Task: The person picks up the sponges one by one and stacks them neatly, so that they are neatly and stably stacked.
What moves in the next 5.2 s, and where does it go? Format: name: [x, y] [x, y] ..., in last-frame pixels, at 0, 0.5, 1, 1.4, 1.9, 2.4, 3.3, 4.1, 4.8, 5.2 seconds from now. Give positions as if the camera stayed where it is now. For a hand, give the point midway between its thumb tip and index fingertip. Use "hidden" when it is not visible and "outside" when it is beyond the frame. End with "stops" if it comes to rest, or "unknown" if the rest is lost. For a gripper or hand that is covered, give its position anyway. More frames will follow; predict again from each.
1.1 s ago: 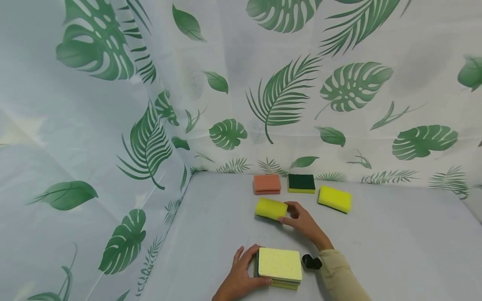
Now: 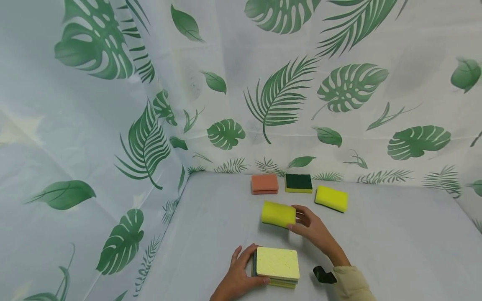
yellow sponge: [278, 214] [279, 224] [280, 237] [278, 247] [278, 255] stops
right hand: [297, 214] [298, 221] [299, 236] [298, 244] [297, 250] [298, 254] [297, 252] [310, 231] [327, 215] [338, 207]

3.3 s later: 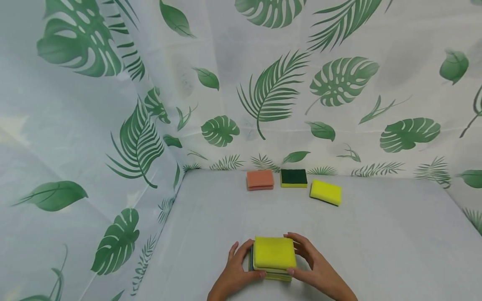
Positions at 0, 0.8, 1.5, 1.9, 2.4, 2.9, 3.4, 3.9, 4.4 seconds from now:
right hand: [293, 246] [305, 225] [322, 209] [332, 201] [338, 196] [343, 195] stops

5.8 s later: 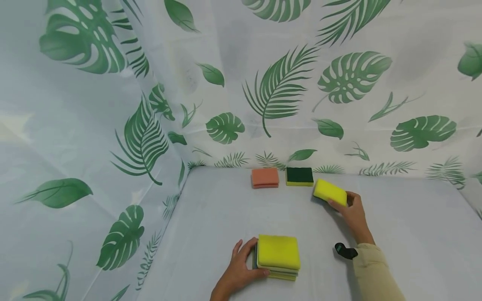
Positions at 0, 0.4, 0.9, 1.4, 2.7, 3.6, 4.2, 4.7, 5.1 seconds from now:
bright yellow sponge with dark underside: [330, 193] [334, 196] [328, 200] [320, 204] [300, 222] [284, 241] [280, 245] stops
right hand: [346, 195] [349, 197] [343, 202] [335, 206] [315, 222] [299, 240] [295, 244] stops

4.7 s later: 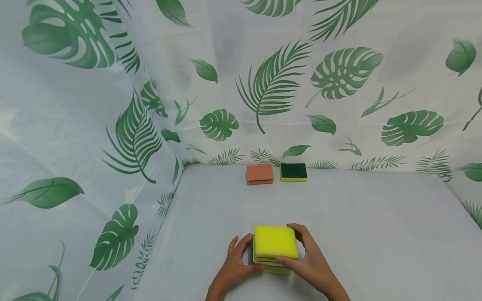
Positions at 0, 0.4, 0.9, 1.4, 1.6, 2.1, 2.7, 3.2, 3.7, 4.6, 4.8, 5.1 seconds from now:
right hand: [288, 238] [288, 238] [294, 228] [311, 215] [316, 212] [319, 209] [318, 200] [320, 192] [316, 184] [314, 178] stops

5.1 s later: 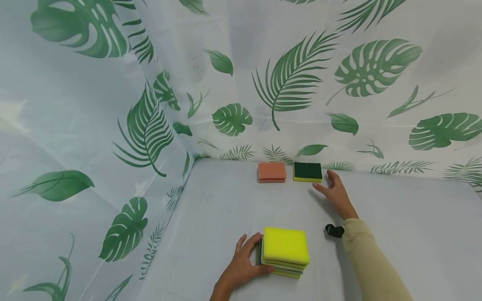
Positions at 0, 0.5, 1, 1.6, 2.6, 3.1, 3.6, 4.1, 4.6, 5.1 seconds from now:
green-topped yellow sponge: [307, 171] [307, 171] [307, 172] [308, 172] [304, 173] [306, 176] [309, 182] [312, 188] [317, 194] [318, 205]
right hand: [328, 176] [326, 173] [324, 172] [324, 173] [319, 174] [324, 176] [326, 182] [331, 189] [336, 196] [338, 207]

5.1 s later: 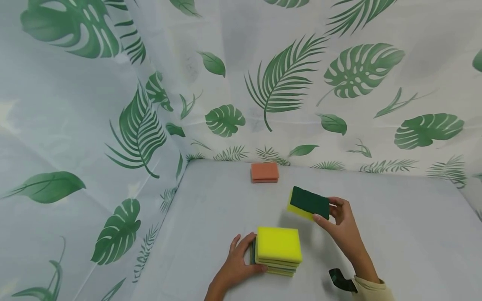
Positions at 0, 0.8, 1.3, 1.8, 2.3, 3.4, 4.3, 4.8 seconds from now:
green-topped yellow sponge: [310, 203] [289, 230] [285, 235] [281, 238] stops
left hand: [270, 249] [270, 248] [270, 248] [271, 249] [272, 249] [257, 235] [261, 223] [264, 227]
right hand: [328, 205] [308, 229] [303, 233] [300, 234] [301, 234] [328, 209] [303, 172] [287, 169]

